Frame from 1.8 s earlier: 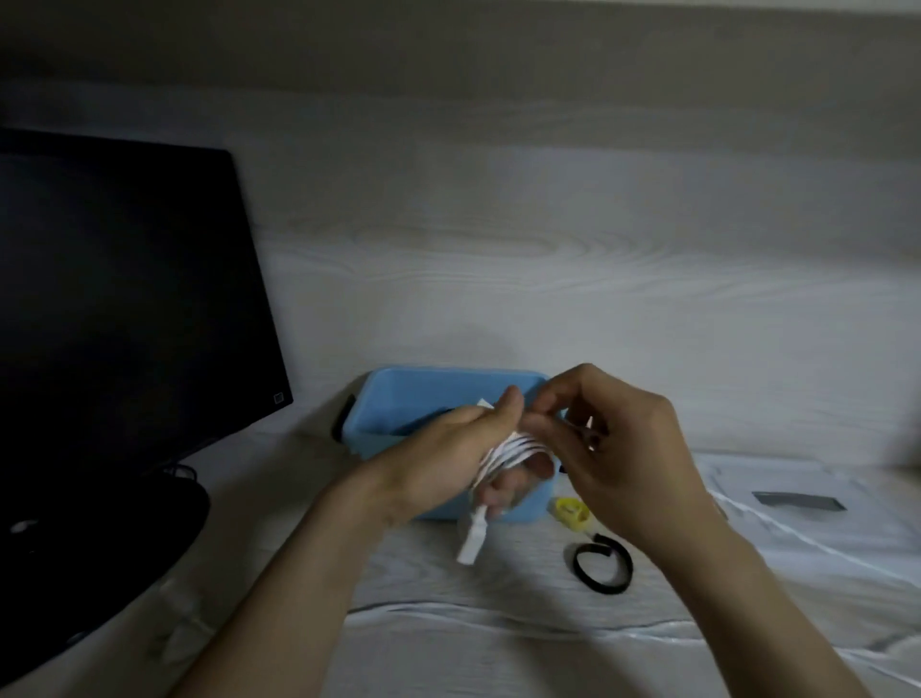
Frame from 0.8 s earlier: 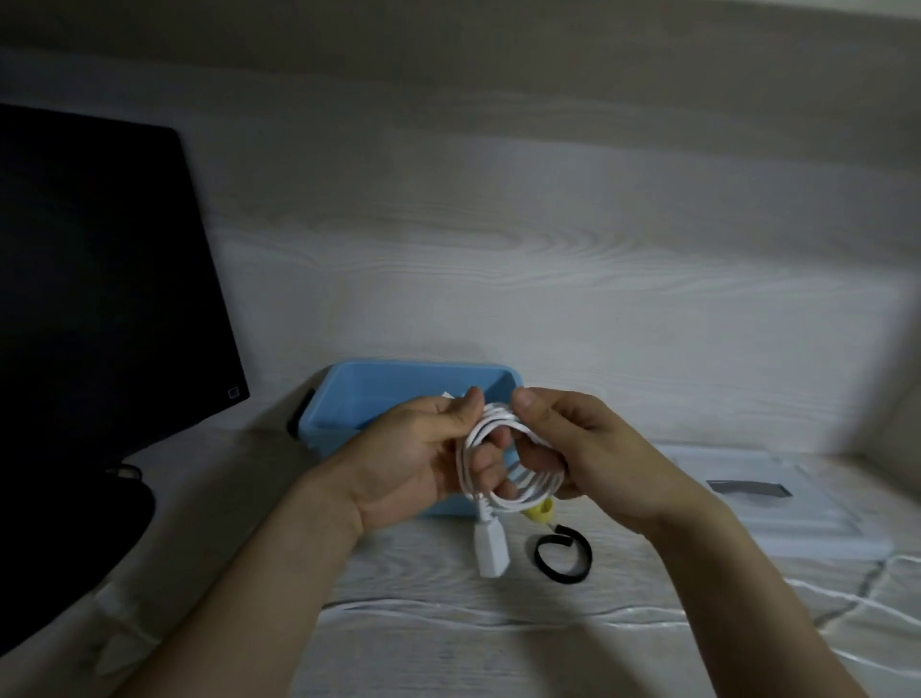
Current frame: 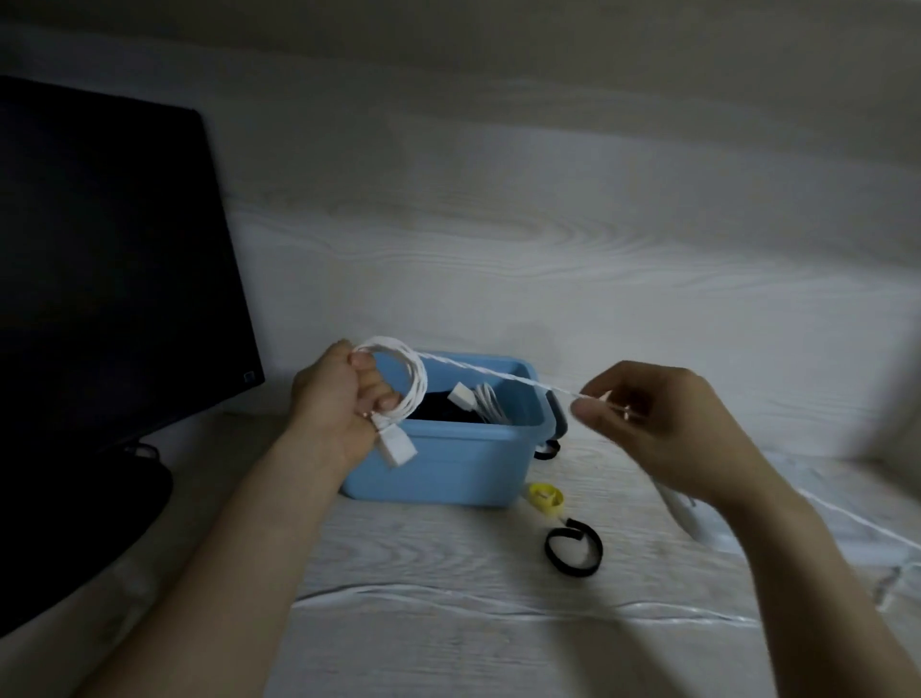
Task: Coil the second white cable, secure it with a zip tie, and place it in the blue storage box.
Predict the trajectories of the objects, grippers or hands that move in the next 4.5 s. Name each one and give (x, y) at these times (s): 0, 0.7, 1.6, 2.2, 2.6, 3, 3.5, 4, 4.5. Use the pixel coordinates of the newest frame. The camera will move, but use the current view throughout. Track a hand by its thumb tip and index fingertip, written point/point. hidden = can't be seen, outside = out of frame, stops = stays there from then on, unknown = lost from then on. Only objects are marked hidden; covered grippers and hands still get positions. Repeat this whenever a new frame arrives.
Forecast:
white extension cable: (394, 380) (463, 388) (440, 410) (385, 369) (370, 358) (425, 355) (471, 456) (476, 422) (399, 355)
left hand: (353, 342)/(355, 361) (476, 375)/(471, 400) (437, 345)/(397, 386) (356, 318)/(356, 346) (324, 337)/(335, 344) (421, 327)/(435, 350) (500, 395)/(488, 445) (460, 355)/(448, 395) (355, 308)/(360, 337)
right hand: (577, 398)/(585, 410) (475, 454)/(467, 464) (553, 397)/(560, 434) (508, 406)/(496, 401) (512, 428)/(517, 438) (465, 443)/(476, 468) (478, 401)/(499, 409) (526, 410)/(523, 412) (567, 363)/(569, 388)

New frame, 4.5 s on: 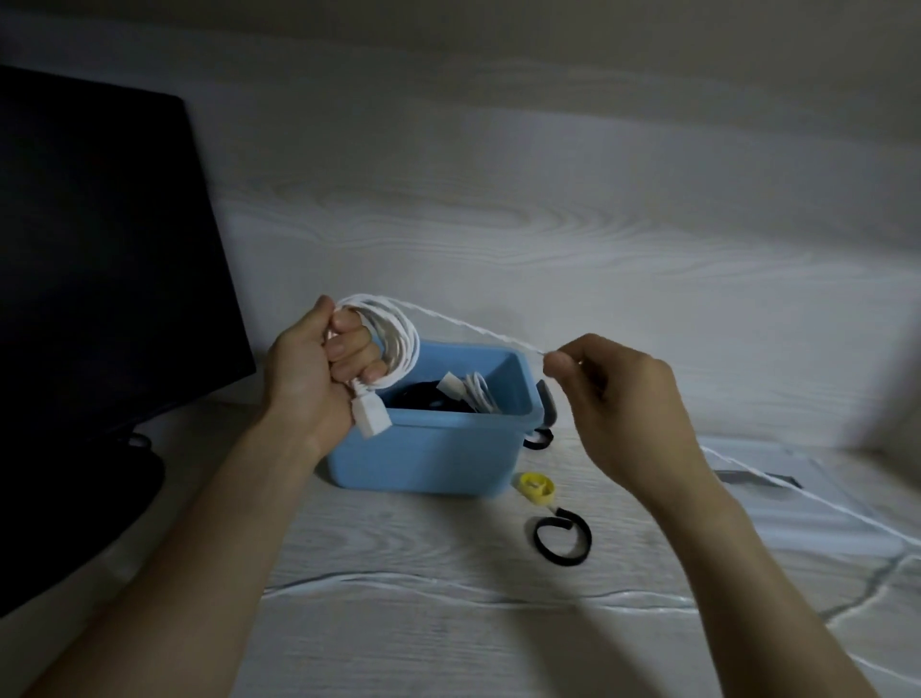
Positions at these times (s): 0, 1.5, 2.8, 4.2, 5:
white extension cable: (380, 343) (429, 395) (438, 407) (417, 391) (454, 435)
left hand: (337, 296)/(340, 325) (420, 318)/(396, 365) (468, 352)/(460, 402) (413, 315)/(404, 375) (474, 352)/(441, 408)
right hand: (550, 351)/(553, 376) (511, 350)/(496, 379) (451, 398)/(456, 385) (466, 407)/(473, 381) (484, 386)/(452, 380)

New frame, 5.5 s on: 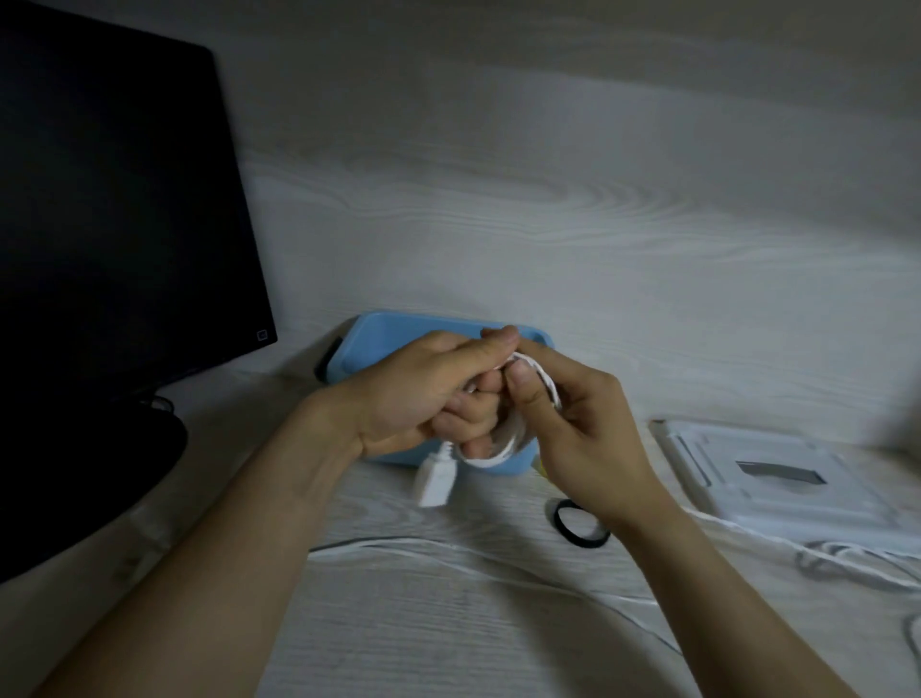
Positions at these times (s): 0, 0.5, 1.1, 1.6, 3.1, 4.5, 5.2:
white extension cable: (501, 420) (481, 373) (408, 305) (480, 317) (467, 401) (428, 508) (480, 571)
left hand: (519, 331)/(485, 381) (476, 288)/(434, 346) (376, 258)/(387, 271) (497, 321)/(504, 328) (485, 333)/(460, 395) (456, 407)/(417, 473) (482, 444)/(399, 548)
right hand: (514, 366)/(479, 349) (522, 353)/(502, 354) (526, 410)/(522, 418) (510, 382)/(487, 384) (828, 543)/(842, 576) (791, 481)/(811, 430) (591, 450)/(589, 519)

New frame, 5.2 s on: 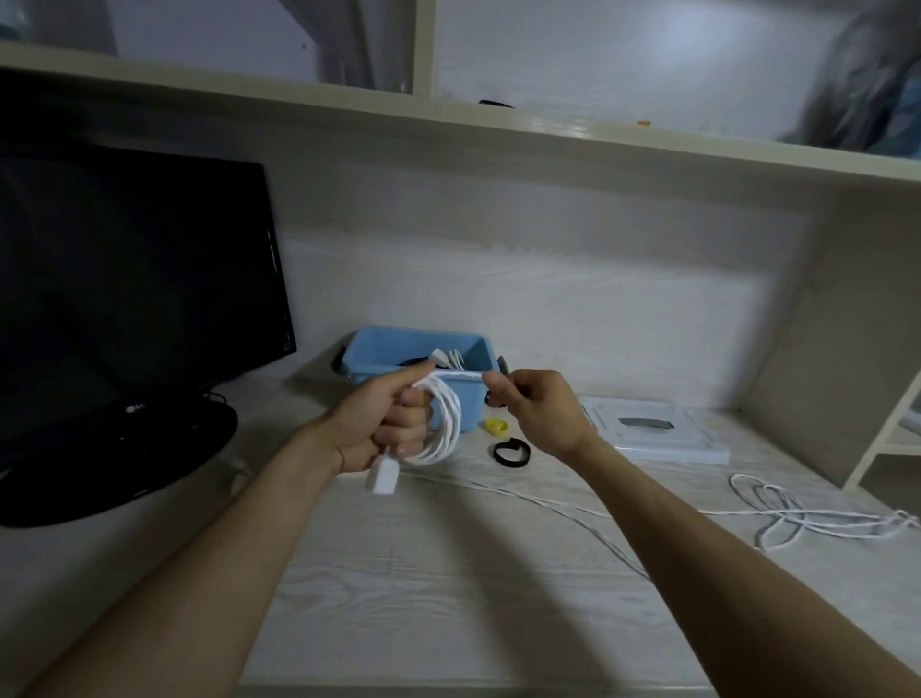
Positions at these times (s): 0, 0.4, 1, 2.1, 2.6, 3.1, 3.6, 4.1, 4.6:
white extension cable: (436, 419) (415, 381) (467, 389) (406, 302) (398, 307) (458, 332) (445, 334) (457, 370) (468, 393)
left hand: (434, 362)/(402, 398) (396, 350)/(395, 362) (478, 343)/(474, 382) (378, 273)/(381, 292) (391, 285)/(397, 290) (470, 320)/(466, 347) (439, 303)/(442, 334) (474, 316)/(475, 369) (493, 343)/(463, 378)
right hand: (484, 369)/(487, 403) (477, 459)/(468, 462) (475, 361)/(499, 358) (500, 333)/(480, 331) (473, 360)/(465, 366) (462, 334)/(453, 352) (461, 356)/(455, 365) (465, 344)/(454, 351) (485, 357)/(503, 358)

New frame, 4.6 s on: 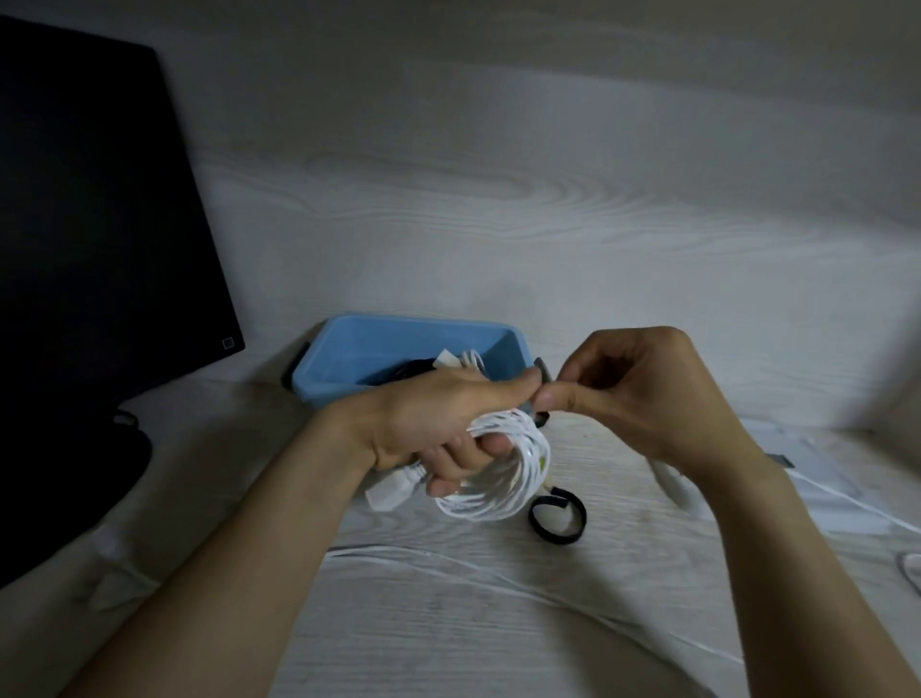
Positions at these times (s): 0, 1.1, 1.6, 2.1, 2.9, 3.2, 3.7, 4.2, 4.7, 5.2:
white extension cable: (497, 465) (378, 300) (453, 366) (412, 293) (489, 399) (499, 450) (433, 307) (435, 300) (441, 300) (488, 319)
left hand: (547, 371)/(488, 436) (337, 248)/(331, 280) (452, 287)/(414, 335) (361, 240)/(394, 258) (535, 349)/(521, 406) (556, 363)/(502, 427) (384, 242)/(385, 295) (401, 251)/(432, 269) (461, 277)/(462, 287) (520, 331)/(507, 341)
right hand: (531, 398)/(560, 391) (555, 380)/(560, 399) (505, 346)/(502, 372) (517, 364)/(501, 396) (494, 382)/(507, 386) (519, 396)/(556, 398) (576, 335)/(566, 358) (521, 381)/(518, 385) (519, 387)/(520, 409) (530, 387)/(512, 399)

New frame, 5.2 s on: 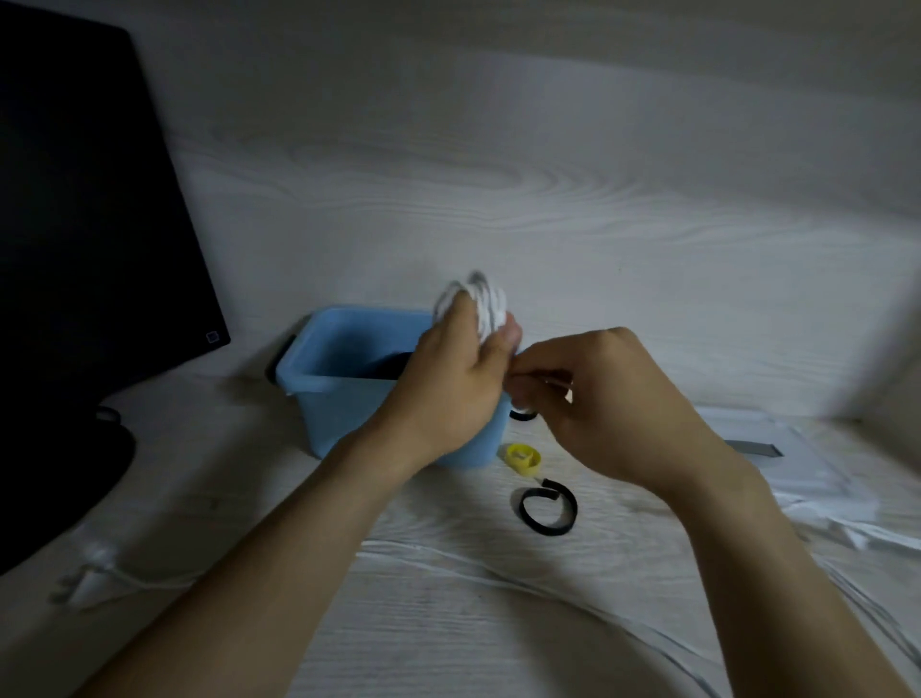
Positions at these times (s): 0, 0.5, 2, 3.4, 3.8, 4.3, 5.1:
white extension cable: (475, 308) (475, 470) (467, 326) (475, 389) (458, 448) (461, 432) (488, 440)
black cable tie strap: (548, 508) (548, 508) (548, 508) (548, 508) (549, 507) (556, 427) (574, 489)
left hand: (507, 320)/(495, 331) (552, 401)/(502, 458) (421, 240)/(420, 303) (491, 323)/(458, 378) (492, 403)/(463, 423) (480, 375)/(456, 400) (510, 354)/(499, 421)
right hand: (517, 377)/(499, 389) (504, 449)/(558, 413) (587, 314)/(577, 353) (528, 347)/(500, 354) (561, 470)/(553, 474) (561, 362)/(558, 353) (504, 433)/(524, 452)

